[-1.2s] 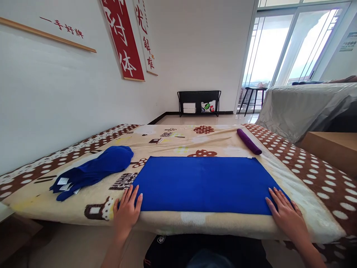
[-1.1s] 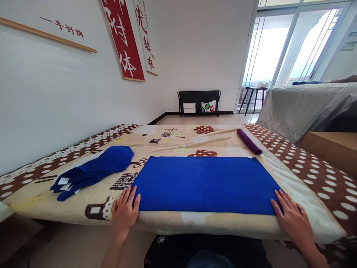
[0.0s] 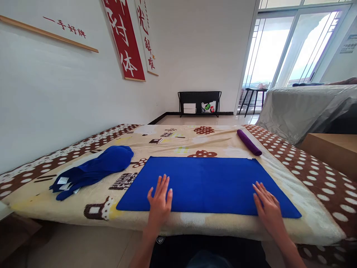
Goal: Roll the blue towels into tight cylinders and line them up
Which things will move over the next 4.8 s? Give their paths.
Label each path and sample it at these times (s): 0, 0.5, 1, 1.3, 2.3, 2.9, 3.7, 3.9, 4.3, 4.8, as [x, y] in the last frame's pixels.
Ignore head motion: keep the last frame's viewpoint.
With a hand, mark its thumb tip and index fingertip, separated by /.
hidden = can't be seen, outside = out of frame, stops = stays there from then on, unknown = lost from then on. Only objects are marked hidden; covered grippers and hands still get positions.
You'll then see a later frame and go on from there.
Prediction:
left hand: [169, 190]/[170, 177] [205, 192]/[205, 180] [187, 194]/[189, 180] [146, 191]/[145, 181] [174, 167]/[171, 161] [199, 170]/[196, 163] [201, 157]/[198, 154] [202, 157]/[199, 154] [202, 157]/[199, 154] [203, 155]/[200, 152]
right hand: [255, 198]/[253, 185] [209, 193]/[205, 183] [232, 195]/[227, 182] [273, 203]/[271, 189] [229, 170]/[229, 163] [214, 177]/[218, 167] [207, 219]/[205, 220] [208, 216]/[201, 210] stops

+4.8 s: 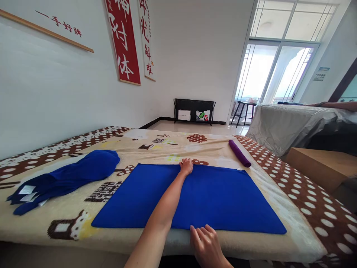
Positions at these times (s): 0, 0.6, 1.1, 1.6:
blue towel: [191, 196] [193, 189] [207, 170] [198, 158]
left hand: [195, 164]/[192, 161] [184, 142]/[183, 142] [167, 127]/[167, 123] [157, 119]/[157, 117]
right hand: [197, 232]/[190, 228] [232, 200]/[231, 196] [253, 138]/[255, 137] [245, 129]/[247, 126]

